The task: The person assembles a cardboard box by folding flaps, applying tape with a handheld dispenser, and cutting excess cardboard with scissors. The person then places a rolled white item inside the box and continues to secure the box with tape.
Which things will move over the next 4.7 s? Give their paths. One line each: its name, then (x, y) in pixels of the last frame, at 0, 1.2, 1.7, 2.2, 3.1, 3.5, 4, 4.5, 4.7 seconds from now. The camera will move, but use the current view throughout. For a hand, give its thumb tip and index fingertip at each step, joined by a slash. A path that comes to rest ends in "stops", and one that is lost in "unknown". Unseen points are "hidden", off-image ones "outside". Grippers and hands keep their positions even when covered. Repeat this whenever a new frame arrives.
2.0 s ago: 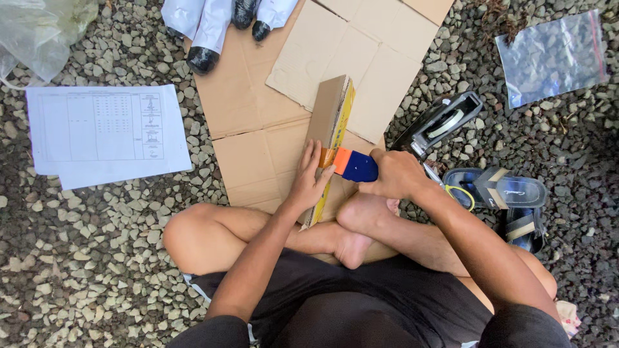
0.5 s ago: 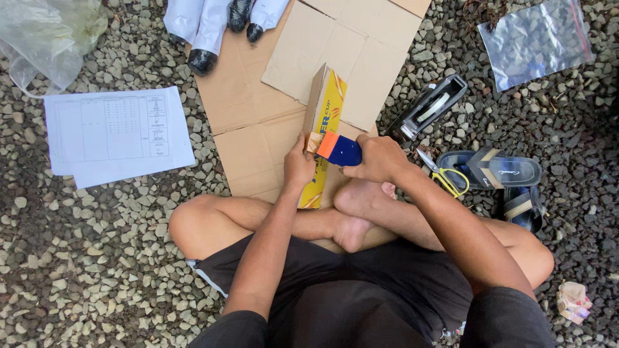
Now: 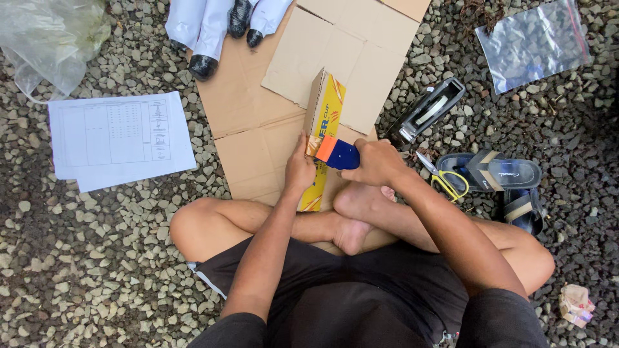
yellow triangular cardboard sleeve: (323, 137) (314, 139) (311, 137) (345, 148) (399, 254) (395, 254) (388, 262) (388, 256) (395, 203)
orange and blue handheld tape dispenser: (340, 154) (280, 15) (437, 166) (436, 176) stops
left hand: (305, 155)/(301, 126) (306, 151)/(293, 133) (297, 142)/(290, 125) (316, 181)/(320, 168) (361, 245)/(344, 223) (364, 248)/(346, 223) (353, 247)/(337, 213) (357, 256)/(339, 212) (353, 229)/(343, 184)
right hand: (344, 176)/(362, 154) (281, 45)/(323, 31) (416, 167)/(444, 168) (339, 161)/(358, 140) (392, 237)/(401, 200) (385, 230)/(397, 195) (375, 238)/(380, 203) (384, 224)/(382, 194) (365, 225)/(377, 171)

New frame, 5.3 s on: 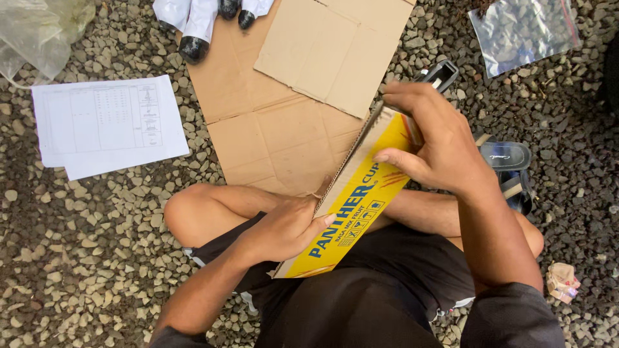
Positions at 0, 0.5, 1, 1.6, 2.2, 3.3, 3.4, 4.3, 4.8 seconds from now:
yellow triangular cardboard sleeve: (350, 198) (356, 201) (328, 112) (316, 129) (308, 130) (299, 129) (299, 128) (303, 129) (309, 138)
orange and blue handheld tape dispenser: (431, 155) (431, 155) (431, 155) (432, 146) (347, 153) (314, 145) (316, 146) (316, 149) (324, 165)
left hand: (331, 216)/(323, 213) (332, 213)/(331, 182) (294, 139)/(288, 118) (301, 139)/(296, 123) (296, 140)/(298, 126) (294, 145)/(288, 116) (293, 143)/(296, 123) (293, 141)/(300, 117) (299, 144)/(304, 122)
right hand: (375, 154)/(391, 92) (397, 124)/(413, 133) (367, 113)/(375, 93) (416, 156)/(433, 160) (339, 179)/(351, 154) (317, 171)/(328, 154) (317, 172)/(328, 157) (318, 175)/(331, 159) (322, 188)/(338, 149)

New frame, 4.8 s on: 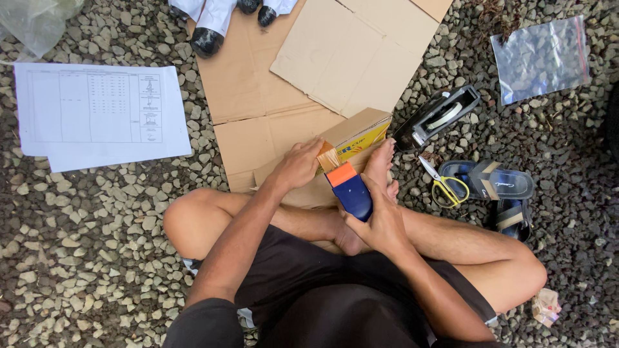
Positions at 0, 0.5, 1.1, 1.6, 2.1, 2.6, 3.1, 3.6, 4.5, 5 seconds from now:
yellow triangular cardboard sleeve: (327, 153) (334, 153) (333, 154) (331, 152) (334, 155) (341, 143) (372, 171) (363, 197) (354, 198) (323, 121)
orange and blue handheld tape dispenser: (350, 191) (348, 183) (350, 197) (350, 205) (443, 176) (437, 181) (424, 190) stops
left hand: (315, 158)/(322, 135) (320, 167)/(323, 139) (332, 160)/(327, 138) (334, 163)/(325, 141) (347, 159)/(334, 130) (336, 147)/(324, 120) (353, 174)/(345, 143) (369, 199)/(326, 134) (352, 183)/(335, 144) (328, 110)/(299, 52)
right hand: (344, 213)/(364, 174) (346, 202)/(360, 170) (349, 220)/(364, 190) (345, 200)/(354, 191) (439, 200)/(467, 176) (421, 192)/(450, 176) (387, 166)/(394, 144) (362, 206)/(397, 156) (342, 193)/(369, 154) (363, 141)/(390, 107)

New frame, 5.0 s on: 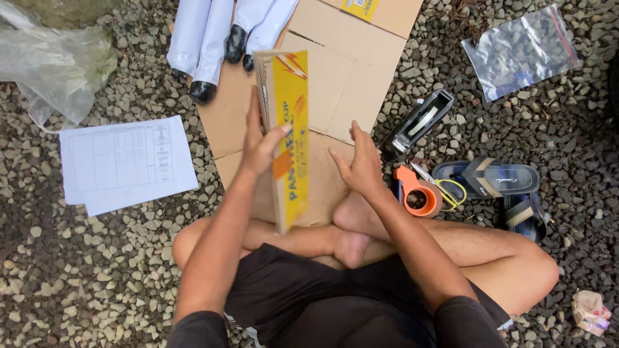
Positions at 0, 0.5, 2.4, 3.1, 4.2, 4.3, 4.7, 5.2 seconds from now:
yellow triangular cardboard sleeve: (286, 140) (260, 156) (251, 180) (249, 179) (186, 152) (175, 155) (137, 156) (138, 180)
large flattened printed cardboard box: (346, 56) (343, 38) outside (376, 69) outside outside outside (343, 99)
left hand: (287, 130)/(258, 87) (286, 162)/(291, 123) (246, 187)/(259, 156) (244, 199)/(228, 164) (168, 169)/(186, 163) (155, 169)/(176, 172) (103, 177)/(135, 176) (115, 213)/(141, 205)
right hand: (332, 154)/(351, 120) (348, 116)/(373, 103) outside (370, 134)/(368, 126) (371, 165)/(362, 160) (364, 170)/(356, 164) (475, 41)/outside (324, 220)/(309, 215)

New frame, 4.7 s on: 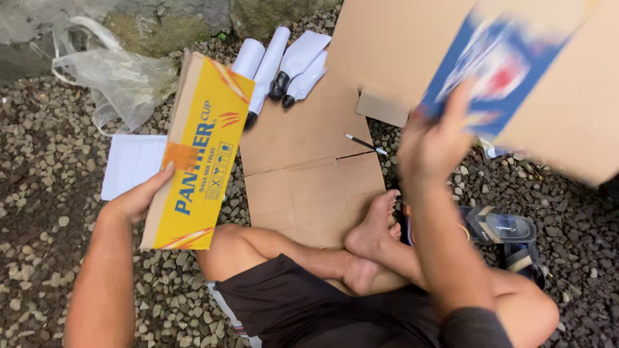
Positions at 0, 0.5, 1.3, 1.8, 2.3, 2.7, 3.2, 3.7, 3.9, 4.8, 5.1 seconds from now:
yellow triangular cardboard sleeve: (198, 155) (192, 175) (354, 230) (346, 188) (361, 144) (358, 133) (356, 125) (358, 130) (358, 130) (364, 127) (360, 131)
large flattened printed cardboard box: (484, 53) (369, 136) (376, 149) (369, 155) (372, 152) (371, 142) (359, 143) (349, 140) (349, 139) (357, 141) (356, 142)
left hand: (172, 165)/(189, 172) (172, 197)/(186, 199) (363, 236)/(330, 225) (348, 187)/(341, 194) (366, 141)/(352, 152) (367, 131)/(343, 131) (357, 122)/(347, 131) (333, 138)/(312, 124) (331, 127)/(324, 122) (348, 144)/(342, 127) (332, 143)/(338, 118)
right hand: (486, 84)/(487, 57) (344, 234)/(330, 229) (395, 257)/(419, 255) (367, 272)/(373, 269) (385, 242)/(402, 238) (382, 183)/(398, 183) (340, 163)/(359, 145) (348, 164)/(366, 142) (348, 165)/(366, 143) (351, 156)/(365, 153) (354, 154)/(373, 144)

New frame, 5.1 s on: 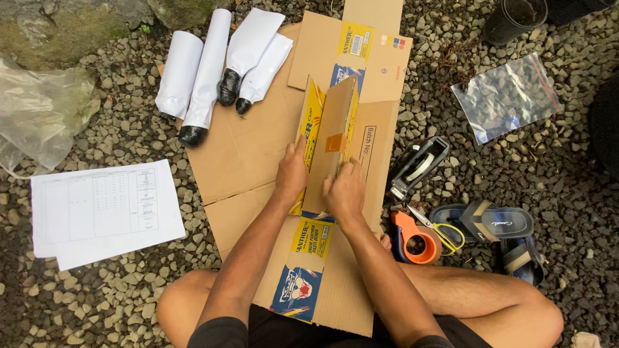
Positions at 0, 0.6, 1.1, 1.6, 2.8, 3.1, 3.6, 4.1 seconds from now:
yellow triangular cardboard sleeve: (332, 147) (322, 140) (327, 137) (332, 143) (333, 139) (333, 140) (332, 139) (326, 136)
large flattened printed cardboard box: (329, 159) (321, 155) (326, 157) (339, 158) (338, 152) (337, 152) (338, 151) (329, 149)
left hand: (300, 163)/(303, 132) (292, 154)/(293, 121) (327, 152)/(306, 124) (330, 142)/(319, 121) (329, 158)/(317, 122) (336, 151)/(315, 120) (329, 154)/(312, 121) (327, 139)/(311, 122)
right hand: (327, 177)/(349, 161) (316, 167)/(340, 145) (307, 175)/(323, 153) (362, 180)/(391, 164) (337, 123)/(346, 112) (343, 126)/(343, 114) (357, 150)/(366, 146) (332, 144)/(335, 131)

